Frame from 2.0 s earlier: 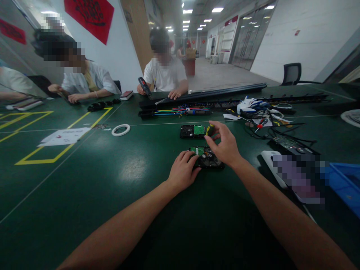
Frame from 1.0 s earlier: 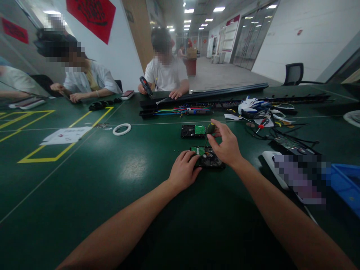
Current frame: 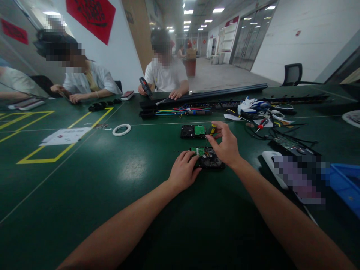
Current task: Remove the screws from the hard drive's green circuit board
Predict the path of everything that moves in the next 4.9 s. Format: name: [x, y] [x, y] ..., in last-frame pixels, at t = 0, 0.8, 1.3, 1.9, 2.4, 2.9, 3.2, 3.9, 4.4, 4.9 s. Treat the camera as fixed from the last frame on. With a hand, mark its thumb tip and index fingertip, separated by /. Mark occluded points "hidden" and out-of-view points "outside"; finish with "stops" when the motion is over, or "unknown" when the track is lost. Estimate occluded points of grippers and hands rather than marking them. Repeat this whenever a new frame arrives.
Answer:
yellow and black screwdriver: [212, 133] [211, 133] [213, 133] [210, 133] [212, 134] [226, 127] [227, 136] [229, 153] [229, 154] [210, 172]
left hand: [200, 167]/[201, 156] [200, 167]/[201, 156] [200, 167]/[201, 156] [200, 168]/[201, 156] [200, 167]/[201, 156] [179, 150]/[181, 148] [172, 150]/[175, 150] [175, 150]/[175, 151] [186, 152]/[187, 152] [196, 162]/[198, 160]
right hand: [209, 136]/[212, 122] [210, 135]/[211, 121] [210, 135]/[211, 121] [209, 135]/[211, 122] [208, 135]/[210, 122] [222, 129]/[222, 115] [224, 136]/[222, 131] [221, 152]/[223, 155] [217, 151]/[219, 153] [203, 166]/[200, 164]

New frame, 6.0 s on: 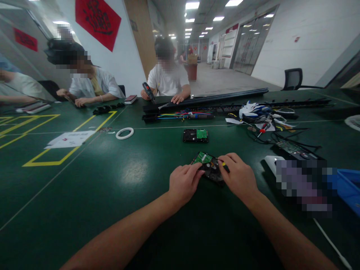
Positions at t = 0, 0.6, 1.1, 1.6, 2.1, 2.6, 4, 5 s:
yellow and black screwdriver: [226, 168] [240, 162] [237, 170] [229, 171] [222, 176] [222, 183] [223, 181] [214, 157]
black hard drive with green circuit board: [209, 167] [211, 167] [207, 172] stops
left hand: [201, 171]/[201, 165] [204, 178]/[198, 161] [203, 177]/[196, 161] [203, 174]/[208, 172] [208, 179]/[210, 176] [204, 175]/[209, 174] [207, 174]/[206, 179] [200, 160]/[203, 154]
right hand: [220, 162]/[218, 160] [227, 161]/[227, 165] [225, 175]/[227, 177] [216, 172]/[220, 176] [208, 178]/[211, 180] [206, 173]/[207, 175] [210, 177]/[207, 177] [209, 156]/[208, 157]

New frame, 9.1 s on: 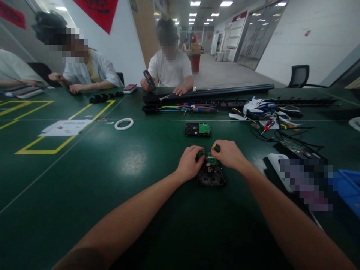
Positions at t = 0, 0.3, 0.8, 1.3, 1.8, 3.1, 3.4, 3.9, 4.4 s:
yellow and black screwdriver: [217, 149] [216, 149] [219, 146] [234, 141] [235, 148] [238, 153] [240, 151] [236, 147] [231, 149]
left hand: [203, 156]/[205, 149] [203, 155]/[204, 150] [203, 155]/[204, 150] [202, 155]/[203, 148] [203, 155]/[204, 149] [216, 163]/[217, 152] [209, 160]/[210, 148] [202, 161]/[204, 151] [202, 161]/[206, 157]
right hand: [213, 149]/[214, 151] [213, 151]/[211, 151] [214, 147]/[213, 149] [227, 140]/[224, 133] [231, 149]/[236, 132] [236, 145]/[243, 138] [239, 145]/[252, 135] [233, 149]/[251, 133] [227, 150]/[243, 133]

